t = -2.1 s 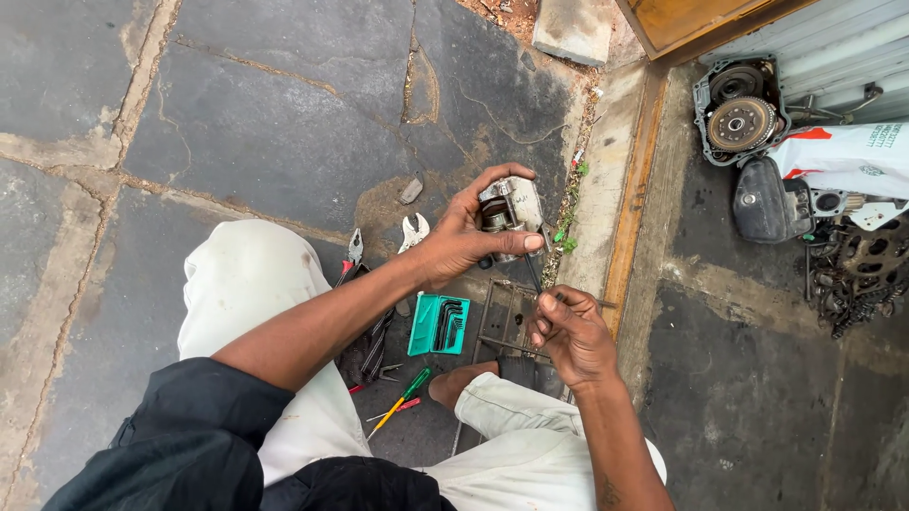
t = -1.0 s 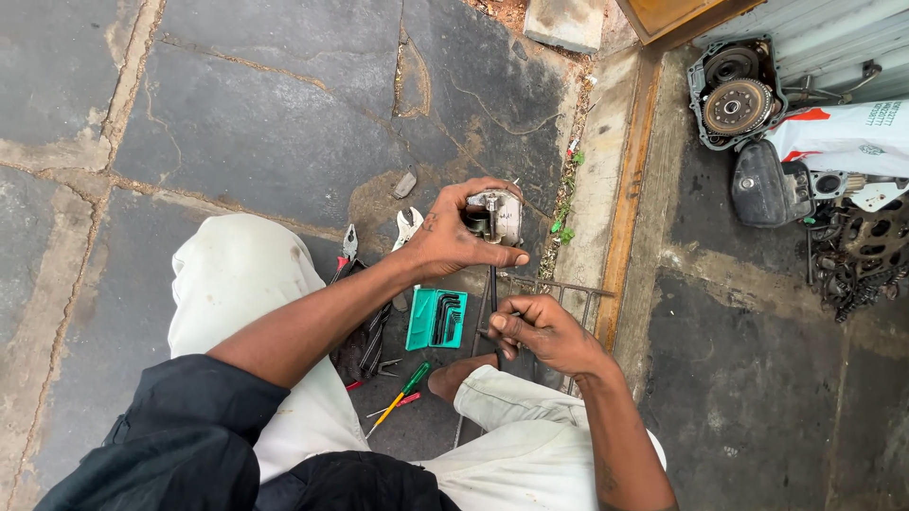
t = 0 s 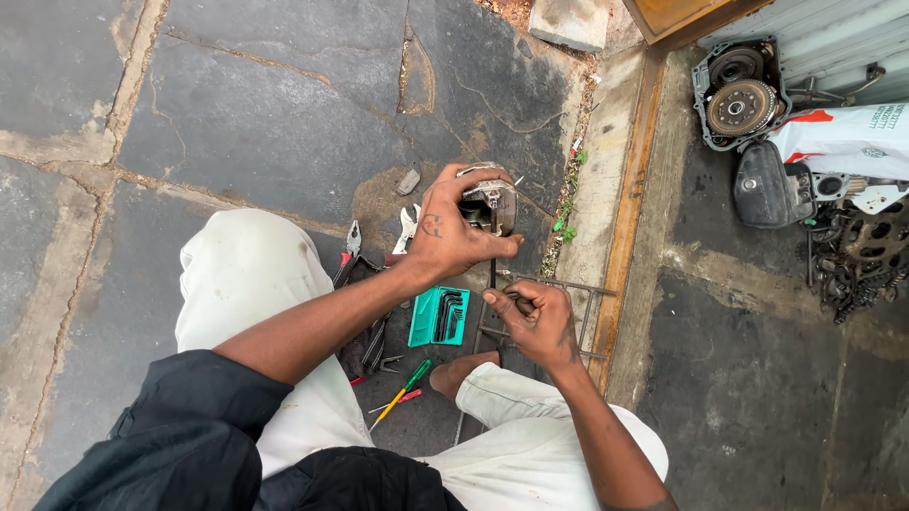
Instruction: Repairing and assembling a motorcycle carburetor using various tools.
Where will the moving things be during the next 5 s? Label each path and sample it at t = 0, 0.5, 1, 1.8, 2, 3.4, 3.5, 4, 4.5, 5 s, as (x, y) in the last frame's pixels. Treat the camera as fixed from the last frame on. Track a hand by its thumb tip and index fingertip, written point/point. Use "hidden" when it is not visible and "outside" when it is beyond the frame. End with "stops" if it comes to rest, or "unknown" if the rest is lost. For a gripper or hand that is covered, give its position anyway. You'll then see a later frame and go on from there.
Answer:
silver metal carburetor-like housing: (489, 206) (469, 202) (464, 175) (418, 140) (413, 141) (405, 147) (399, 153) (406, 160) (407, 162) (412, 166)
large black L-shaped hex key: (493, 274) (494, 249) (498, 232) (456, 213) (450, 214) (440, 213) (432, 216) (437, 223) (434, 226) (439, 230)
red-handled combination pliers: (351, 248) (351, 248) (351, 248) (351, 248) (351, 248) (488, 323) (487, 319) (484, 313) (474, 313) (476, 310)
left hand: (515, 247)/(507, 184) (500, 206)/(485, 182) (487, 178)/(477, 156) (443, 147)/(435, 119) (439, 151)/(433, 121) (430, 157)/(422, 127) (430, 163)/(420, 136) (438, 176)/(425, 152) (435, 182)/(421, 146) (441, 186)/(428, 157)
right hand: (487, 295)/(502, 310) (498, 279)/(505, 281) (453, 295)/(461, 292) (345, 325)/(354, 335) (343, 299)/(346, 304) (496, 367)/(481, 330) (494, 362)/(477, 335) (481, 356)/(475, 344) (473, 359)/(472, 336) (474, 357)/(474, 330)

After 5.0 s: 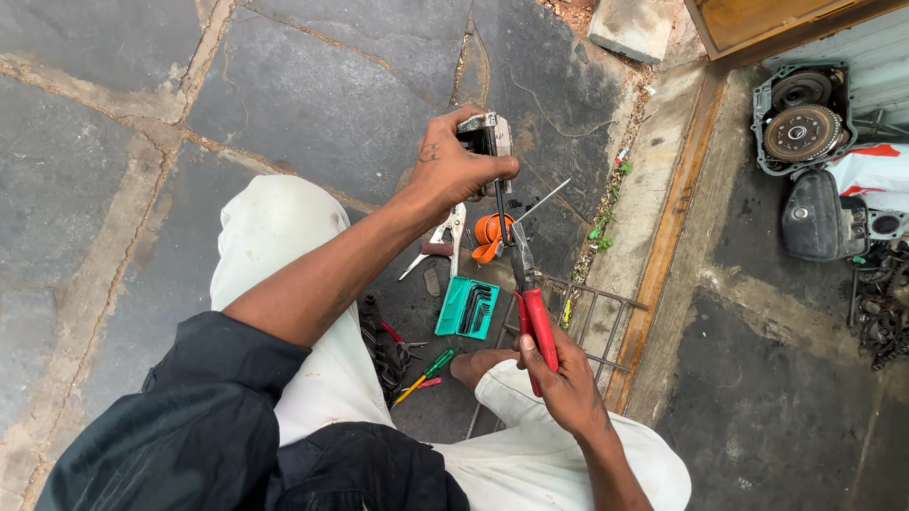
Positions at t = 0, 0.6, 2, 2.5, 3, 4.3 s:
silver metal carburetor-like housing: (486, 146) (497, 156) (494, 173) (520, 171) (512, 187) (481, 199)
large black L-shaped hex key: (501, 213) (512, 220) (521, 235) (555, 230) (553, 229) (521, 254)
red-handled combination pliers: (530, 295) (536, 306) (549, 302) (574, 305) (575, 310) (543, 325)
left hand: (513, 169)/(502, 139) (523, 177)/(515, 146) (524, 186)/(496, 156) (540, 174)/(531, 153) (547, 180)/(524, 189) (509, 221)/(494, 196)
right hand: (521, 341)/(520, 318) (505, 365)/(515, 329) (545, 340)/(560, 301) (544, 364)/(550, 311) (548, 373)/(551, 317) (537, 359)/(524, 354)

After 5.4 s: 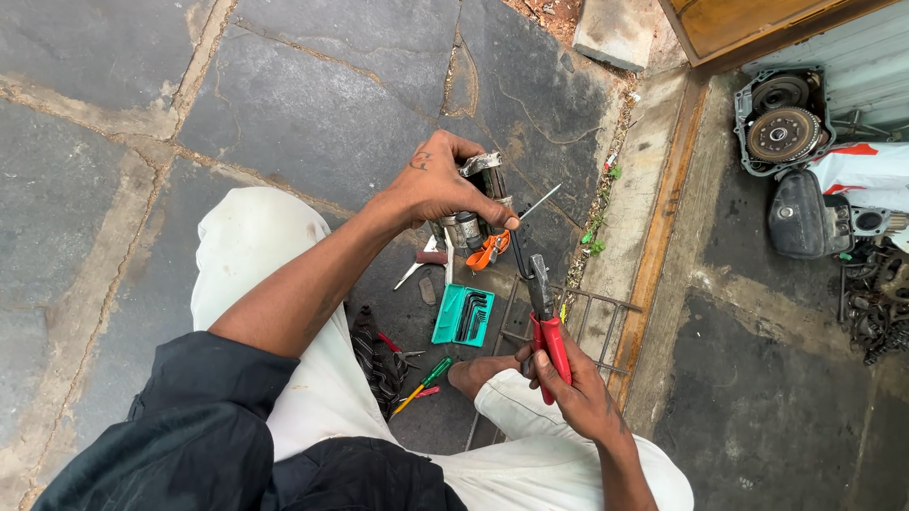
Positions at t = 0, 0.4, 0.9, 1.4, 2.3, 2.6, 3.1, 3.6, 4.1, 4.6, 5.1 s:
silver metal carburetor-like housing: (477, 200) (479, 203) (479, 209) (483, 213) (485, 215) (483, 215) (476, 218) (477, 230) (482, 226) (480, 216) (499, 213)
large black L-shaped hex key: (518, 255) (519, 257) (526, 254) (529, 254) (525, 255) (524, 255) (518, 260) (523, 258) (529, 237) (529, 242) (544, 255)
red-handled combination pliers: (547, 322) (547, 322) (554, 323) (561, 320) (556, 324) (555, 327) (547, 328) (561, 305) (585, 299) (566, 299) (560, 318)
left hand: (506, 221)/(488, 195) (507, 223)/(490, 197) (520, 221)/(490, 202) (526, 225)/(492, 212) (510, 187)/(492, 186) (521, 193)/(495, 199) (515, 201)/(485, 202) (500, 206)/(479, 209) (516, 212)/(476, 208) (515, 217)/(487, 211) (530, 236)/(502, 211)
right hand: (537, 353)/(527, 334) (536, 354)/(533, 323) (534, 360)/(534, 335) (541, 367)/(538, 336) (541, 373)/(531, 338) (546, 383)/(533, 338) (534, 373)/(523, 343) (555, 342)/(568, 314) (598, 319)/(621, 297) (553, 328)/(596, 307) (538, 342)/(557, 321)

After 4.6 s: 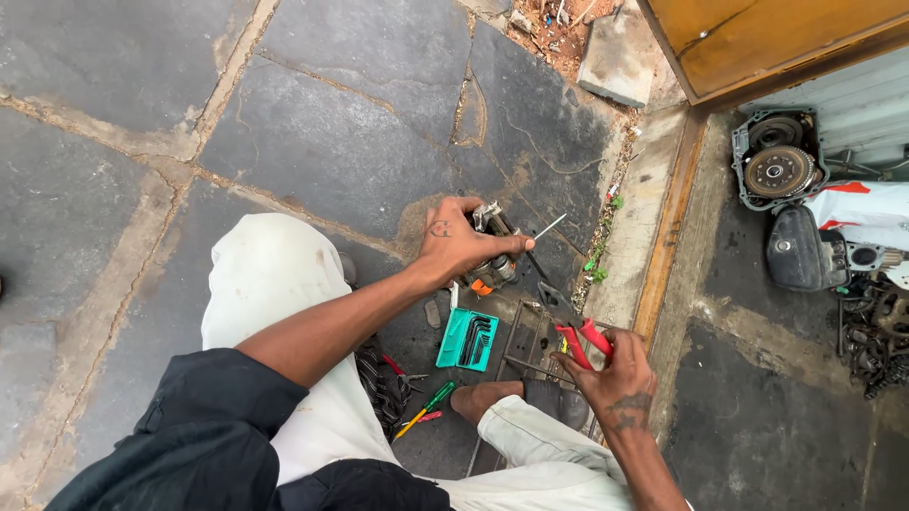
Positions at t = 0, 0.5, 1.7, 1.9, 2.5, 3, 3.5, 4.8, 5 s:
silver metal carburetor-like housing: (493, 244) (511, 243) (505, 259) (506, 269) (526, 274) (522, 255) (523, 244) stops
large black L-shaped hex key: (538, 270) (553, 283) (546, 287) (550, 285) (573, 282) (564, 284) (557, 287) (552, 295) (552, 296)
red-handled combination pliers: (572, 326) (566, 345) (598, 340) (607, 340) (626, 334) (599, 336) (568, 353) (572, 362) (574, 361)
left hand: (527, 246)/(498, 240) (541, 266)/(514, 240) (537, 264)/(489, 235) (536, 264)/(495, 250) (546, 273)/(519, 245) (543, 303)/(523, 228) (535, 299)/(542, 225) (521, 297)/(545, 222) (528, 295)/(540, 221)
right hand: (560, 355)/(602, 335) (544, 368)/(563, 348) (591, 347)/(618, 341) (581, 336)/(629, 344) (627, 344)/(646, 352) (563, 354)/(606, 346) (546, 373)/(560, 374) (549, 378)/(542, 357) (557, 372)/(554, 348)

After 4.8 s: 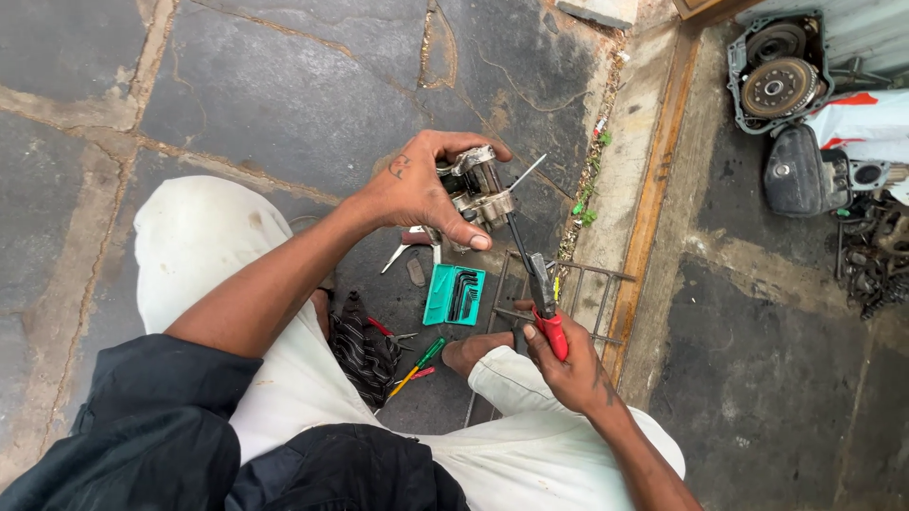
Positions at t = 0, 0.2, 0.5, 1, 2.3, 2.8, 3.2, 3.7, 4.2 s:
silver metal carburetor-like housing: (479, 189) (479, 190) (458, 216) (475, 194) (487, 197) (481, 203) (470, 219) (471, 229) (468, 228)
red-handled combination pliers: (547, 312) (550, 310) (549, 292) (564, 292) (554, 329) (540, 313) (564, 291) (587, 292) (575, 295)
left hand: (480, 249)/(503, 163) (487, 246)/(500, 164) (499, 225)/(447, 176) (502, 230)/(474, 161) (489, 252)/(509, 178) (494, 255)/(496, 183) (502, 225)/(469, 182) (500, 217)/(463, 209) (496, 219)/(466, 219)
right hand: (523, 330)/(516, 309) (533, 323)/(529, 299) (553, 317)/(571, 278) (555, 305)/(586, 298) (532, 362)/(520, 300) (520, 324)/(517, 306) (564, 312)/(581, 287) (608, 291)/(613, 278) (591, 298)/(603, 277)

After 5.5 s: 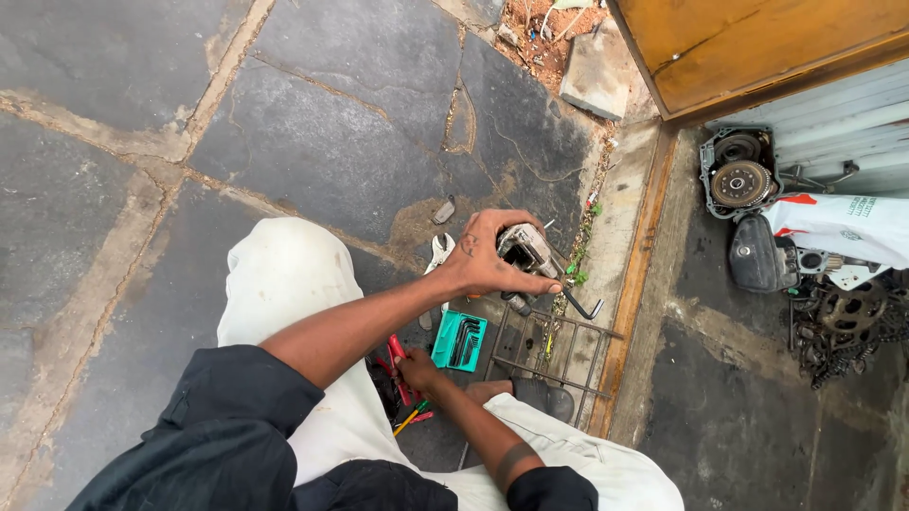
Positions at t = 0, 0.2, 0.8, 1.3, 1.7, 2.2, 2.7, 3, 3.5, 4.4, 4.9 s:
silver metal carburetor-like housing: (525, 255) (525, 255) (522, 260) (530, 275) (526, 278) (525, 266) (526, 268) (523, 269) (525, 282) (530, 283) (520, 274)
large black L-shaped hex key: (577, 304) (575, 303) (558, 315) (553, 320) (553, 323) (569, 307) (560, 316) (556, 318) (567, 327) (555, 327) (559, 316)
red-handled combination pliers: (396, 355) (407, 339) stops
left hand: (551, 287)/(537, 245) (551, 286)/(538, 240) (543, 297)/(534, 254) (545, 317)/(549, 277) (541, 317)/(539, 284) (546, 294)/(533, 264) (547, 303)/(541, 265) (543, 303)/(537, 263) (548, 315)/(534, 283) (544, 323)/(549, 270) (547, 307)/(528, 273)
right hand: (395, 355)/(394, 359) (416, 353)/(416, 334) (578, 335)/(564, 325) (573, 348)/(565, 349) (564, 345)/(561, 345) (572, 331)/(580, 309) (561, 355)/(559, 340) (552, 354)/(557, 338) (574, 337)/(582, 333) (566, 342)/(560, 337) (568, 327)/(562, 323)

